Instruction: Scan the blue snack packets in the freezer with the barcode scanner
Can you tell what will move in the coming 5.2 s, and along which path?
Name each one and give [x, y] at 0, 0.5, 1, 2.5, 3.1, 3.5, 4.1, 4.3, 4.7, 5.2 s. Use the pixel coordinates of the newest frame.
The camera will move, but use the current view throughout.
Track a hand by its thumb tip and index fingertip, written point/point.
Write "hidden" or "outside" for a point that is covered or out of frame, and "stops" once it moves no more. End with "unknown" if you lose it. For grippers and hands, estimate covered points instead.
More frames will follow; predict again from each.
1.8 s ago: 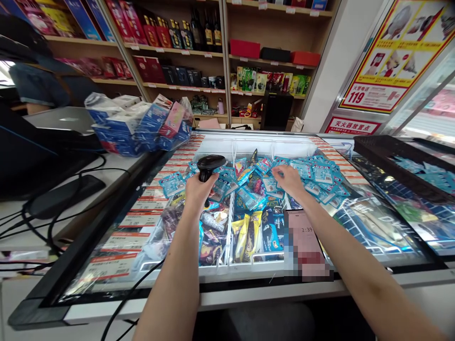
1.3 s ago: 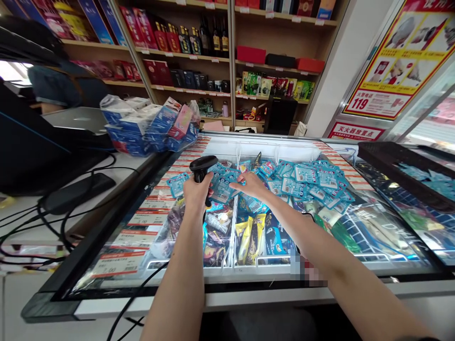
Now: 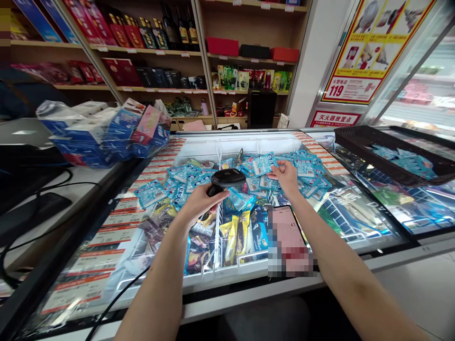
black barcode scanner: [226, 180] [230, 182] [230, 182] [194, 169] [173, 174] [172, 175] [185, 176] [191, 176] [212, 182] [218, 183]
blue snack packet: [264, 165] [260, 167] [260, 167] [280, 168] hidden hidden hidden hidden hidden hidden
blue snack packet: hidden hidden hidden hidden [205, 187] [203, 188] [237, 173] [246, 170] [257, 168] [257, 168]
left hand: [231, 193]/[222, 198] [234, 197]/[226, 199] [234, 197]/[226, 201] [205, 181]/[198, 185] [186, 184]/[179, 191] [183, 187]/[179, 191] [193, 190]/[187, 195] [200, 190]/[193, 197] [217, 196]/[210, 201] [223, 199]/[215, 204]
right hand: [271, 166]/[276, 164] [268, 168]/[272, 164] [268, 168]/[271, 165] [280, 166]/[280, 162] [247, 175]/[244, 173] [206, 189]/[216, 183] [236, 178]/[244, 174] [246, 172]/[255, 170] [262, 168]/[270, 170] [262, 169]/[270, 172]

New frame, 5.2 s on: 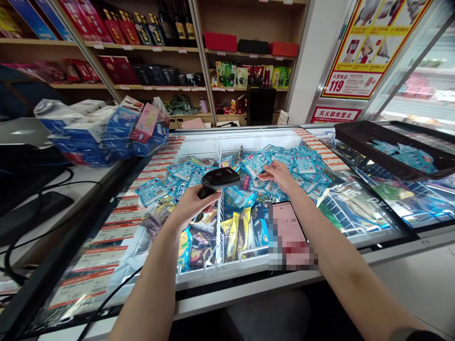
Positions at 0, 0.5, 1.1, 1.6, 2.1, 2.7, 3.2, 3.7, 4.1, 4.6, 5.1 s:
black barcode scanner: [218, 179] [224, 181] [217, 177] [187, 172] [176, 173] [180, 172] [190, 173] [226, 181] [227, 180] [228, 178] [203, 163]
blue snack packet: [257, 164] [257, 165] [265, 160] [290, 160] hidden hidden hidden hidden hidden hidden hidden
blue snack packet: hidden hidden hidden hidden [208, 177] [209, 176] [233, 168] [261, 165] [260, 165] [265, 161] [300, 155]
left hand: [224, 195]/[215, 201] [229, 197]/[221, 201] [223, 193]/[215, 198] [198, 184]/[191, 191] [189, 183]/[183, 189] [192, 184]/[185, 189] [199, 186]/[193, 192] [231, 196]/[224, 199] [232, 195]/[224, 200] [233, 191]/[225, 194] [211, 176]/[204, 181]
right hand: [261, 166]/[270, 168] [261, 167]/[269, 169] [270, 159]/[275, 162] [285, 157]/[297, 153] [260, 164]/[258, 164] [212, 182]/[219, 170] [238, 166]/[241, 166] [270, 161]/[274, 165] [268, 163]/[271, 166] [274, 160]/[275, 162] [294, 154]/[302, 151]

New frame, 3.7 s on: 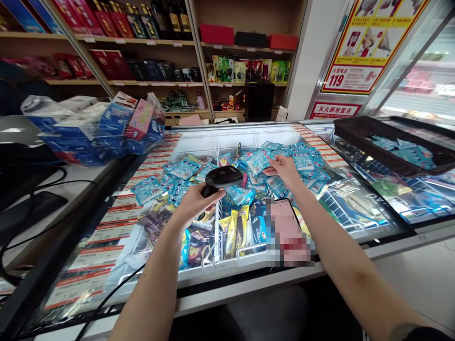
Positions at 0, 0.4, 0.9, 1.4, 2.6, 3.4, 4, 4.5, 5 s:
black barcode scanner: [222, 178] [223, 178] [224, 175] [198, 161] [150, 168] [187, 163] [207, 161] [230, 168] [234, 172]
blue snack packet: [257, 162] [257, 162] [262, 158] [298, 151] hidden hidden hidden hidden hidden
blue snack packet: hidden hidden hidden hidden hidden [233, 172] [254, 161] [263, 161] [262, 162]
blue snack packet: [147, 190] [147, 190] [147, 190] [147, 190] [184, 195] [220, 194] stops
left hand: [227, 193]/[220, 197] [228, 193]/[220, 198] [229, 189]/[221, 192] [206, 174]/[199, 179] [165, 174]/[162, 177] [197, 169]/[198, 171] [215, 173]/[210, 174] [235, 181]/[228, 183] [238, 186]/[230, 190]
right hand: [267, 158]/[271, 161] [265, 160]/[269, 162] [271, 157]/[272, 158] [292, 150]/[300, 147] [190, 198]/[191, 175] [231, 173]/[227, 163] [261, 155]/[263, 155] [271, 157]/[273, 158] [271, 158]/[273, 159]

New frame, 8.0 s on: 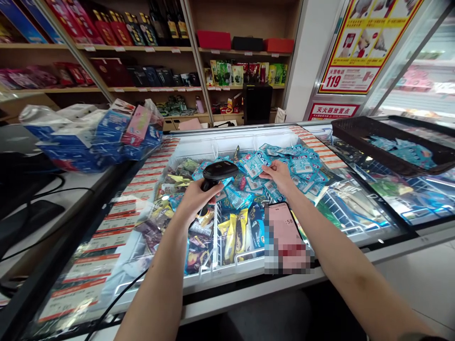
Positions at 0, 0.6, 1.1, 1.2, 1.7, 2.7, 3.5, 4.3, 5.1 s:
black barcode scanner: [218, 173] [229, 178] [231, 179] [230, 179] [205, 169] [187, 168] [194, 169] [222, 177] [226, 177]
blue snack packet: [253, 166] [255, 165] [255, 165] [255, 165] [276, 160] hidden hidden hidden hidden
blue snack packet: hidden hidden hidden hidden hidden [227, 177] [235, 177] [258, 163] [258, 163]
left hand: [225, 186]/[219, 190] [233, 193]/[226, 196] [234, 195]/[227, 198] [234, 195]/[227, 198] [215, 181]/[210, 185] [199, 177]/[195, 181] [206, 179]/[201, 182] [228, 190]/[221, 195] [230, 191]/[224, 195]
right hand: [260, 166]/[270, 167] [262, 165]/[273, 167] [262, 165]/[272, 168] [262, 165]/[272, 168] [281, 155]/[288, 159] [232, 180]/[230, 178] [234, 176]/[244, 173] [267, 163]/[273, 167] [265, 164]/[274, 169]

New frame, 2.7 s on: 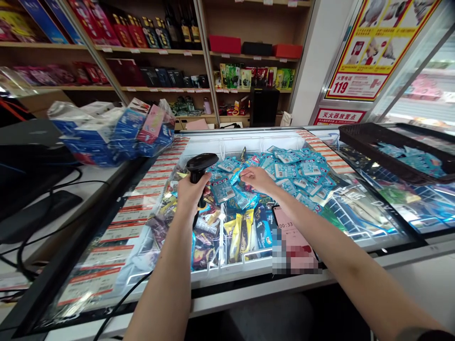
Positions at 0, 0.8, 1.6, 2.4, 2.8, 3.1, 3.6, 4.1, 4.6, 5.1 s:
black barcode scanner: [200, 165] [207, 167] [234, 175] [238, 175] [237, 175] [222, 167] [210, 165] [197, 164] [193, 166] [213, 167]
blue snack packet: [237, 176] [245, 176] [267, 163] [267, 163] [267, 164] [284, 160] [290, 161] hidden hidden hidden
blue snack packet: hidden hidden hidden hidden hidden hidden hidden [228, 165] [225, 166] [251, 159]
left hand: [212, 174]/[207, 178] [218, 177]/[213, 180] [240, 188]/[232, 192] [242, 189]/[235, 193] [242, 187]/[235, 191] [230, 180]/[223, 184] [219, 176]/[215, 179] [209, 173]/[205, 178] [206, 175]/[202, 178] [222, 179]/[217, 184]
right hand: [242, 179]/[240, 177] [244, 175]/[253, 173] [277, 163]/[283, 168] [275, 164]/[283, 170] [276, 164]/[284, 169] [290, 159]/[296, 163] [299, 160]/[306, 156] [254, 165]/[252, 164] [228, 171]/[238, 162] [260, 156]/[265, 156]

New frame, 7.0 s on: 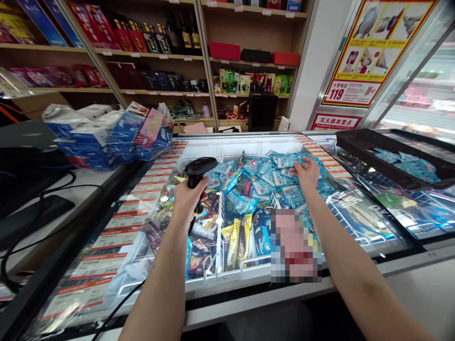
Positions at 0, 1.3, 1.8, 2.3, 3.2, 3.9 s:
black barcode scanner: [199, 170] hidden [201, 171] [227, 177] [238, 181] [223, 173]
blue snack packet: hidden [228, 172] [239, 166] [268, 169] [267, 166] [280, 163]
right hand: [296, 160]/[301, 158] [228, 169]/[238, 170] [239, 171]/[244, 164] [274, 163]/[277, 167] [273, 168]/[278, 168] [286, 161]/[292, 157]

